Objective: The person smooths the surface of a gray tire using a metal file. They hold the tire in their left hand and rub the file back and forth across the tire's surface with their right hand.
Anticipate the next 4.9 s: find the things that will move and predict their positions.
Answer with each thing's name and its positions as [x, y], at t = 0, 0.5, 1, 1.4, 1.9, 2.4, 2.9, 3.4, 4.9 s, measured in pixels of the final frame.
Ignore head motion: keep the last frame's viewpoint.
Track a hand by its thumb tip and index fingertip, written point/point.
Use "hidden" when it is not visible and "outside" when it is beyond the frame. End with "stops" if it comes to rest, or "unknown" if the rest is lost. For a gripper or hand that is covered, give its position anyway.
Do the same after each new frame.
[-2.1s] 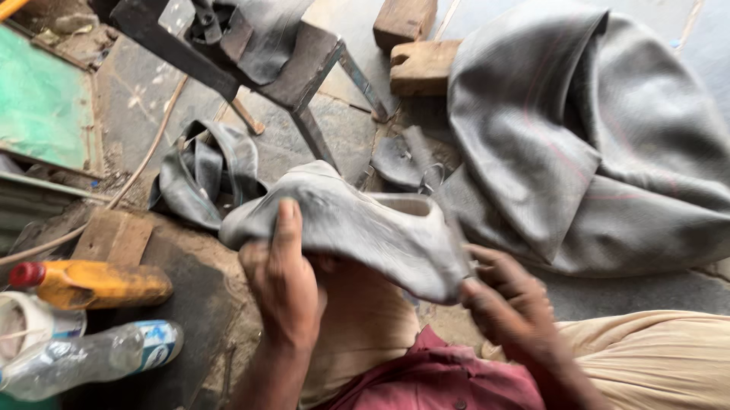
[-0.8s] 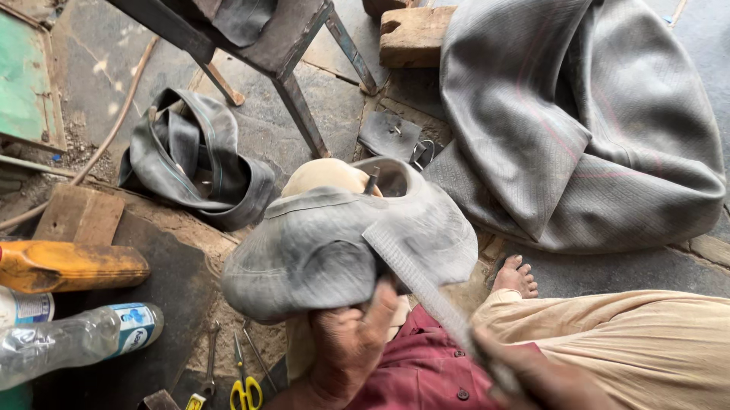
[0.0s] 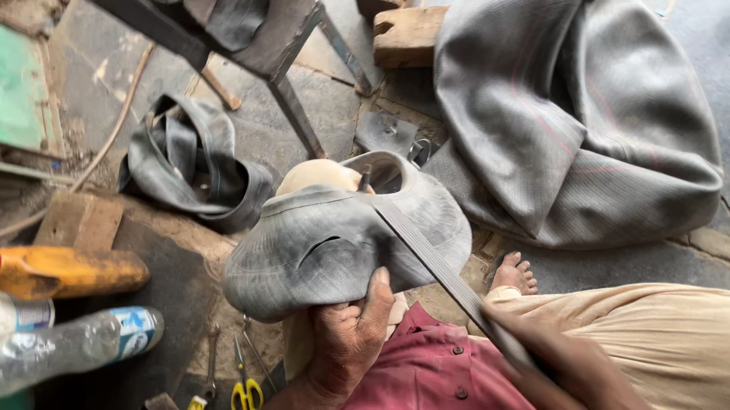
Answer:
flat metal file: [445, 277] [440, 290] [427, 282] [429, 295] [408, 280] [390, 267] [380, 239] [385, 233] [442, 277]
left hand: [383, 277]/[389, 274] [393, 282]/[396, 299] [388, 286]/[400, 302] [379, 295]/[380, 309] [368, 291]/[372, 282] [371, 290]/[377, 289] [371, 291]/[375, 296] [374, 282]/[377, 278] [375, 281]/[381, 273]
right hand: [492, 352]/[481, 299] [508, 382]/[488, 327] [482, 365]/[461, 306] [489, 375]/[466, 322] [470, 361]/[443, 304] [476, 351]/[452, 304] [439, 319]/[422, 268] [481, 339]/[463, 292] [498, 351]/[481, 307]

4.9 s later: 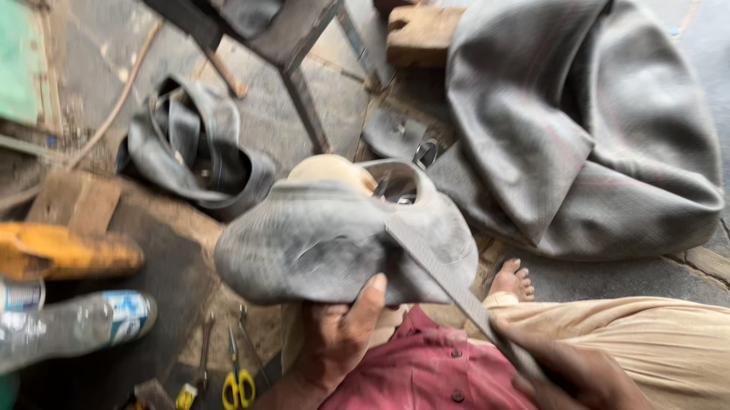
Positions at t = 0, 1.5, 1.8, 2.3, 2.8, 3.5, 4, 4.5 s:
small gray tire inner tube: [346, 233] [332, 245] [338, 245] [344, 238] stops
flat metal file: [447, 284] [391, 258] [434, 291] [432, 291] [422, 283] [418, 254] [431, 259] [438, 287]
left hand: [378, 284]/[385, 276] [373, 293]/[383, 297] [376, 298]/[386, 308] [379, 284]/[384, 295] [381, 287]/[392, 293] [379, 286]/[385, 286] [379, 287]/[384, 287] [381, 287]/[389, 301]
right hand: [501, 362]/[488, 317] [461, 345]/[443, 299] [493, 370]/[476, 321] [492, 375]/[472, 324] [470, 369]/[456, 311] [482, 340]/[463, 287] [506, 361]/[488, 310] [496, 371]/[473, 317]

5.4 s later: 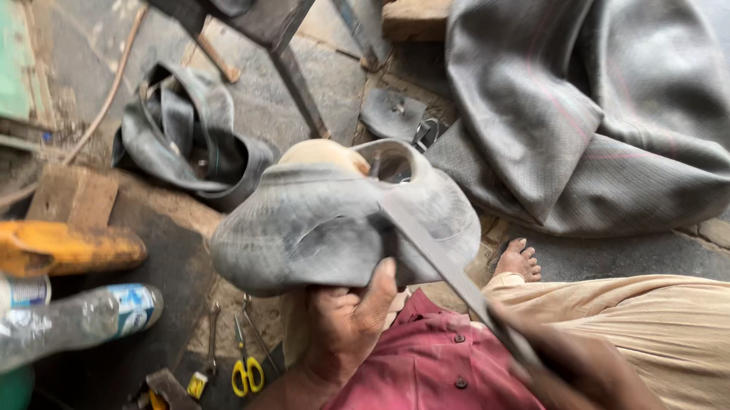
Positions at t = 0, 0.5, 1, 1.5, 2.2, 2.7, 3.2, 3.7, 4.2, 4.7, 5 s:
flat metal file: [445, 264] [447, 279] [443, 269] [427, 251] [429, 243] [430, 272] [432, 281] [435, 277] [426, 259] [397, 236] [386, 218]
left hand: [393, 274]/[393, 272] [394, 264]/[399, 284] [392, 263]/[396, 275] [388, 271]/[399, 286] [387, 269]/[387, 263] [385, 279]/[386, 271] [400, 276]/[400, 288] [397, 266]/[394, 276] [400, 272]/[399, 271] [381, 262]/[387, 261] [384, 250]/[367, 235]
right hand: [504, 358]/[491, 307] [507, 376]/[487, 315] [500, 368]/[491, 319] [478, 341]/[462, 282] [487, 338]/[470, 278] [477, 354]/[456, 289] [498, 372]/[486, 328] [492, 378]/[473, 317] [485, 355]/[468, 299] [457, 323]/[441, 270] [434, 304]/[427, 250]

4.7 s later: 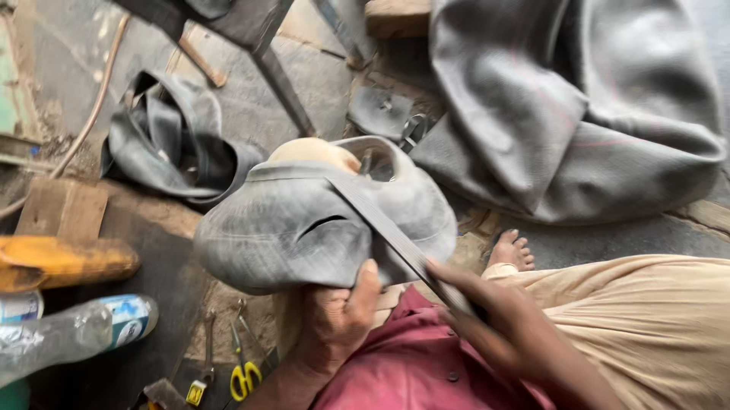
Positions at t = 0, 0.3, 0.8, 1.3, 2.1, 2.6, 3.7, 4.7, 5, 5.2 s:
small gray tire inner tube: [326, 218] [335, 218] [363, 222] [400, 141] [422, 21] [414, 35] [421, 71] [388, 89] [388, 93] [390, 95]
flat metal file: [390, 236] [375, 218] [617, 258] outside outside outside outside [444, 108] [406, 96] [456, 124]
left hand: [374, 261]/[380, 260] [374, 249]/[358, 236] [349, 229]/[351, 218] [356, 114]/[362, 101] [418, 98]/[421, 110] [384, 44]/[405, 95] [373, 94]/[378, 88] [411, 127]/[404, 121] [415, 136]/[415, 132] [416, 134]/[414, 143]
right hand: [453, 317]/[435, 266] [427, 298]/[417, 247] [613, 295]/[617, 235] outside [713, 102]/[694, 85] [595, 20]/[587, 14] outside [494, 171]/[480, 131] [462, 157]/[452, 120] [510, 182]/[492, 143]

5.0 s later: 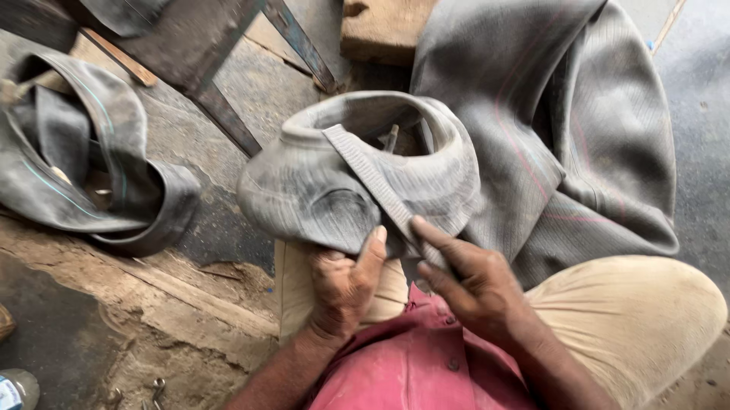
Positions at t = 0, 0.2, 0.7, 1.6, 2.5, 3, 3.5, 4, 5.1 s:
flat metal file: [380, 189] [432, 240] [421, 256] [418, 240] [428, 255] [413, 238] [404, 214] [388, 202] [431, 225]
left hand: [383, 239]/[383, 232] [385, 237]/[380, 245] [381, 239]/[379, 240] [383, 235]/[385, 238] [389, 234]/[388, 231] [388, 236]/[386, 224] [386, 237]/[387, 239] [379, 237]/[382, 233] [384, 242]/[381, 252]
right hand: [431, 276]/[426, 228] [481, 329]/[467, 274] [455, 324]/[442, 268] [461, 324]/[451, 264] [476, 346]/[469, 293] [463, 327]/[456, 274] [445, 298]/[441, 245] [441, 291]/[436, 245] [476, 304]/[467, 253]

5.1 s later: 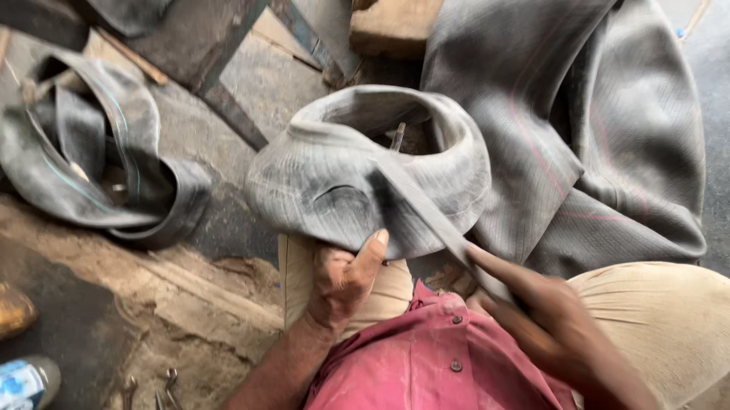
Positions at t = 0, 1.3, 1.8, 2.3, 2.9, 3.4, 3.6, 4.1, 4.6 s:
flat metal file: [435, 219] [393, 194] [421, 220] [415, 223] [431, 243] [413, 202] [429, 195] [440, 193] [398, 207]
left hand: [387, 237]/[384, 247] [376, 227]/[378, 235] [338, 192]/[358, 207] [352, 210]/[344, 197] [376, 227]/[374, 208] [360, 280]/[356, 278] [373, 221]/[352, 174] [367, 233]/[358, 196] [369, 242]/[338, 284]
right hand: [482, 300]/[472, 247] [441, 278]/[436, 228] [455, 299]/[449, 251] [454, 292]/[439, 261] [457, 313]/[452, 249] [445, 275]/[441, 228] [447, 265]/[432, 243] [452, 265]/[435, 250] [433, 281]/[435, 233]

